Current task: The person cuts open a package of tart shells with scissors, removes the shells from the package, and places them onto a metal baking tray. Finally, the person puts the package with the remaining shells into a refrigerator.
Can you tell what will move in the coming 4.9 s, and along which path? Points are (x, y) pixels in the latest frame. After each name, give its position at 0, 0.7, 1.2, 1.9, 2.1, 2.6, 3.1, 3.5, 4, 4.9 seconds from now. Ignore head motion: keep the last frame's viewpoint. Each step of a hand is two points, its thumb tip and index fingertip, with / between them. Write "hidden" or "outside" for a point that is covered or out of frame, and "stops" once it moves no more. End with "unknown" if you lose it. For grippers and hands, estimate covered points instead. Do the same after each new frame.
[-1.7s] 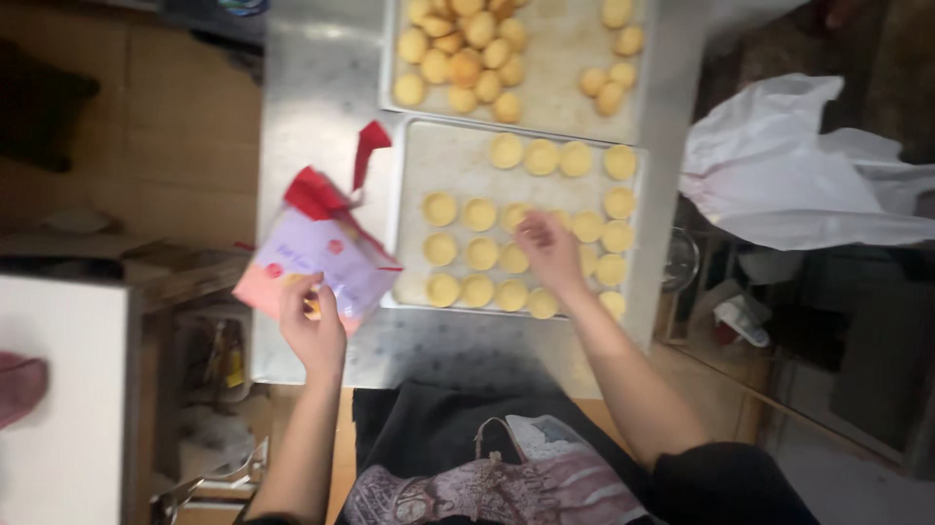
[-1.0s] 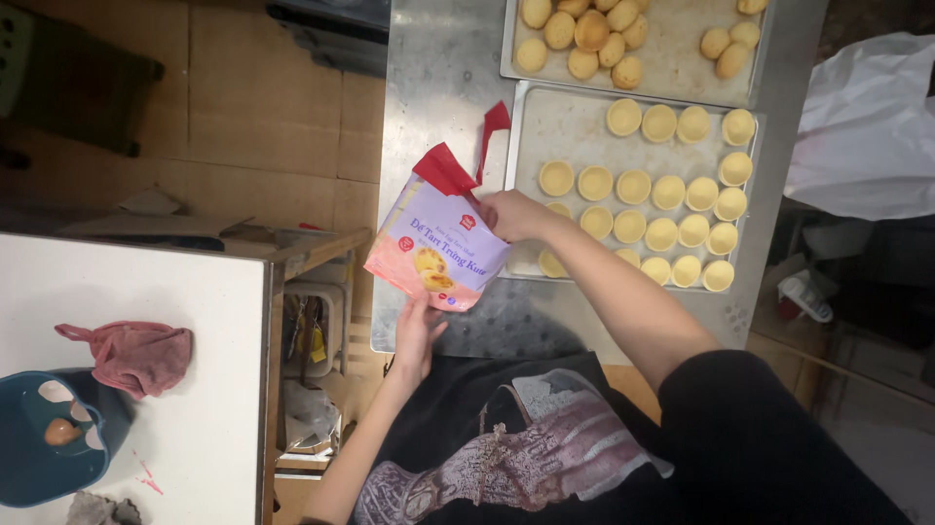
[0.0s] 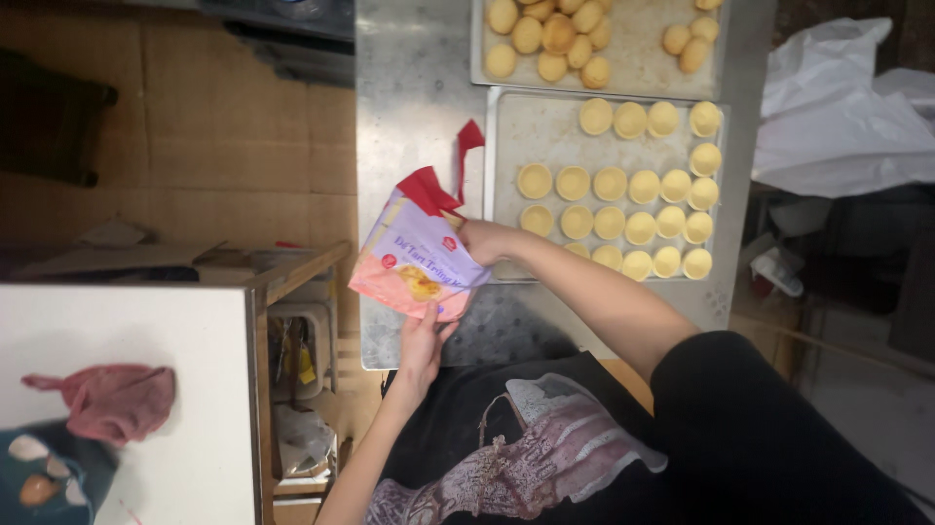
yellow tart shell in foil cup: hidden (610, 289) (685, 294) (672, 153) stops
yellow tart shell in foil cup: hidden (612, 290) (664, 289) (654, 216) (671, 207) (677, 227) (680, 236) (657, 156) (642, 154) (642, 154)
yellow tart shell in foil cup: hidden (614, 293) (671, 288) (663, 212) (674, 204) (675, 222) (668, 236) (611, 141) (625, 150) (604, 147)
yellow tart shell in foil cup: (662, 118) (662, 118) (662, 118) (662, 118) (662, 118) (662, 118) (662, 118) (662, 118) (662, 119) (686, 111)
left hand: (433, 301)/(440, 293) (621, 311)/(606, 261) (676, 313)/(669, 271) (672, 222)/(652, 198) (682, 218)/(663, 192) (673, 225)/(667, 211) (669, 240)/(663, 223) (617, 153)/(594, 141) (622, 147)/(589, 141) (596, 153)/(586, 138)
right hand: (454, 271)/(452, 255) (621, 330)/(637, 285) (702, 318)/(702, 267) (666, 175)/(675, 152) (690, 236)/(675, 179) (683, 249)/(678, 202) (687, 260)/(682, 213) (644, 174)/(662, 128) (660, 141)/(663, 123) (660, 148)/(661, 129)

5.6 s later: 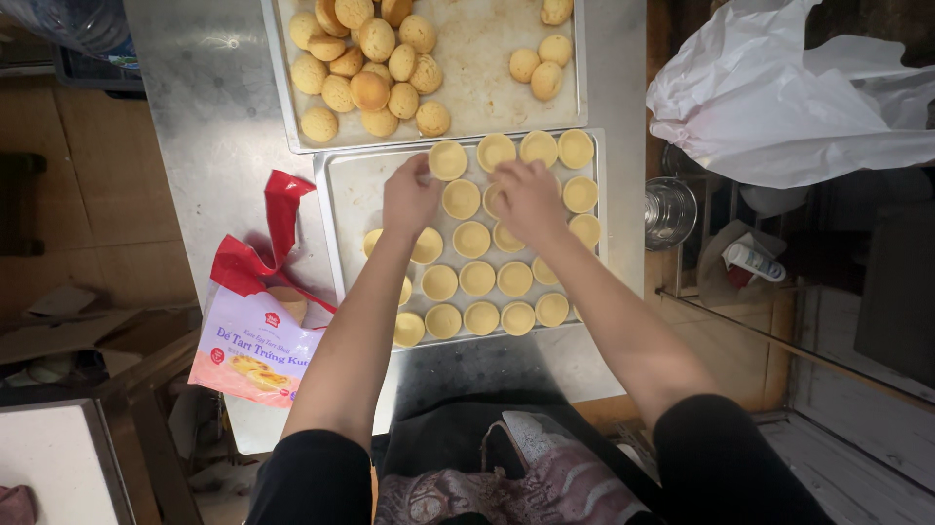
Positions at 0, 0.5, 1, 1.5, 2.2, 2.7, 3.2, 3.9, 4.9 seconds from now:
purple and red tart shell package: (260, 335) (260, 335) (260, 335) (260, 335) (257, 362) (246, 491) outside outside (288, 446)
yellow tart shell in foil cup: (447, 160) (429, 181) stops
left hand: (436, 181)/(428, 157) (409, 224)/(401, 201) (387, 278)/(379, 255) (212, 340)/(154, 332) (236, 342)/(241, 330) (191, 500)/(235, 382) outside outside (272, 494)/(262, 481)
right hand: (500, 195)/(490, 177) (459, 232)/(462, 206) (458, 238)/(460, 209) (363, 352)/(373, 322) (274, 380)/(268, 362) (318, 488)/(313, 476) outside (450, 441)/(447, 418) (442, 216)/(465, 172)

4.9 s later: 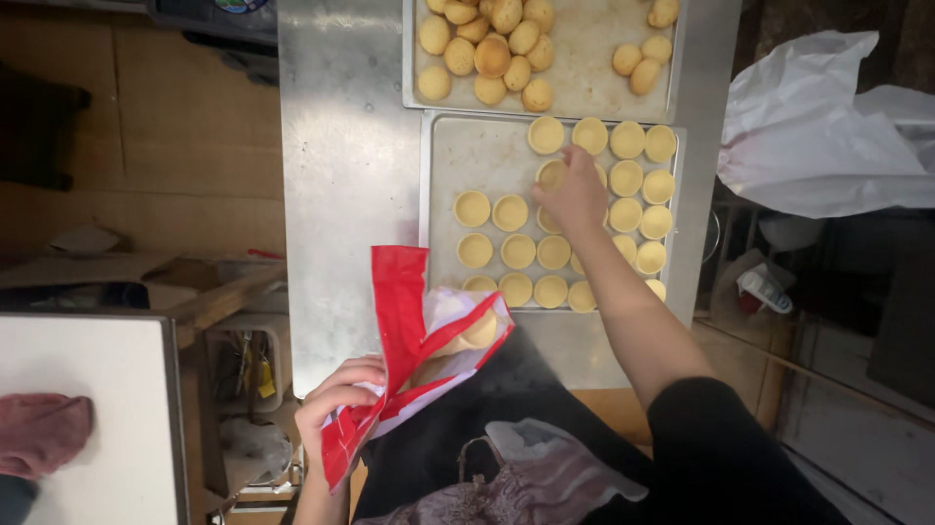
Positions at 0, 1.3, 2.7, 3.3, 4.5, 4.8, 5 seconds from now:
purple and red tart shell package: (416, 365) (412, 357) (423, 347) (419, 350) (412, 342) (416, 345) (419, 349)
yellow tart shell in foil cup: (595, 178) (579, 179) (546, 179) (546, 179) (535, 174) stops
yellow tart shell in foil cup: (552, 176) (478, 173) stops
yellow tart shell in foil cup: (589, 137) (589, 137) (589, 137) (578, 168) (580, 163) (577, 164) (562, 162)
left hand: (388, 412)/(377, 399) (378, 399)/(367, 394) (388, 392)/(380, 383) (381, 389)/(374, 380) stops
right hand: (534, 190)/(564, 150) (559, 195)/(587, 161) (607, 159)/(633, 128) (567, 192)/(579, 172) (540, 200)/(545, 187) (572, 183)/(588, 158) (564, 180)/(580, 154)

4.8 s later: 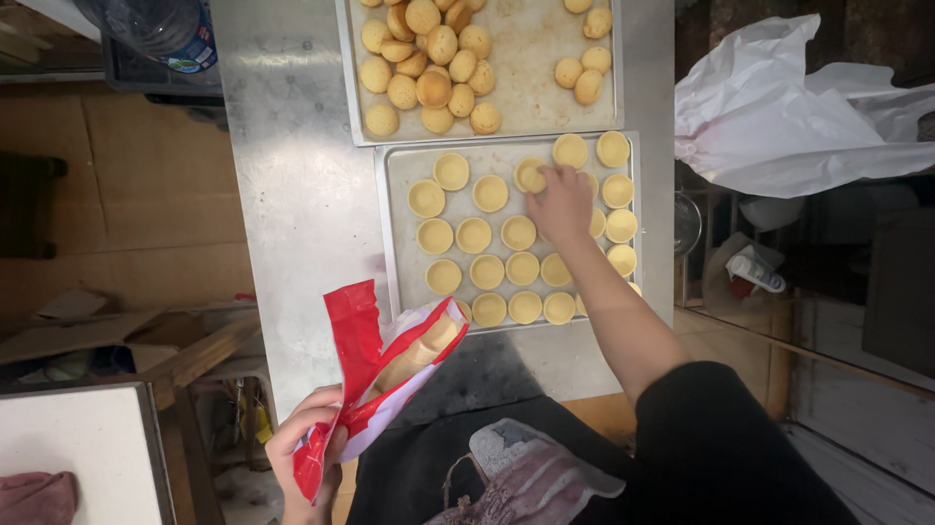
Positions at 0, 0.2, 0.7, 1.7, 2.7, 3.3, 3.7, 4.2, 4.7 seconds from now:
purple and red tart shell package: (380, 379) (382, 383) (392, 368) (390, 361) outside outside outside outside outside
yellow tart shell in foil cup: (587, 187) (587, 187) (557, 189) (548, 188) hidden hidden hidden hidden hidden
left hand: (350, 424)/(342, 417) (349, 426)/(341, 416) (357, 412)/(348, 404) (358, 406)/(348, 396) outside outside outside outside outside
right hand: (529, 193)/(541, 167) (520, 191)/(533, 164) (539, 205)/(559, 169) (550, 219)/(560, 194) outside outside outside outside outside

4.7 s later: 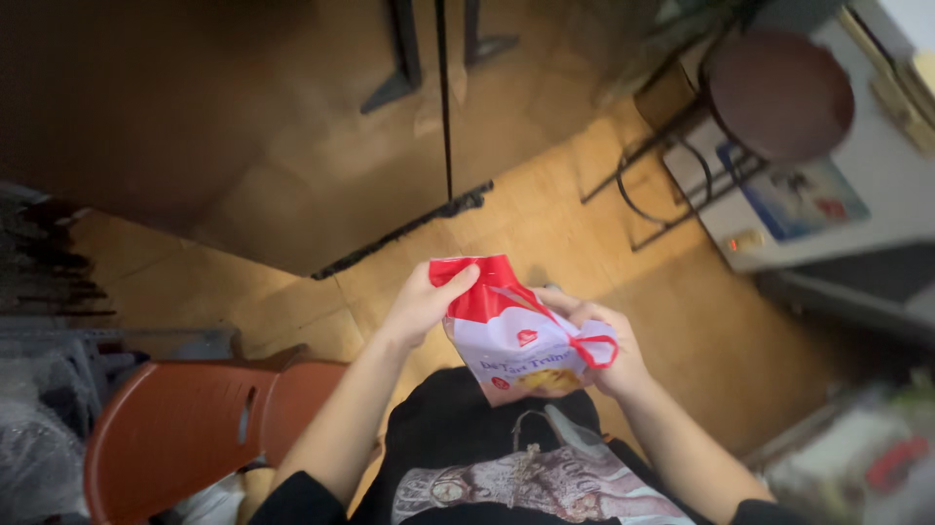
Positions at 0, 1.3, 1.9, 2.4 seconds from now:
purple and red tart shell package: (519, 332) (580, 301) outside hidden
left hand: (467, 266)/(474, 269) outside outside (45, 69)/outside
right hand: (567, 333)/(573, 341) (809, 363)/(749, 333) outside unknown

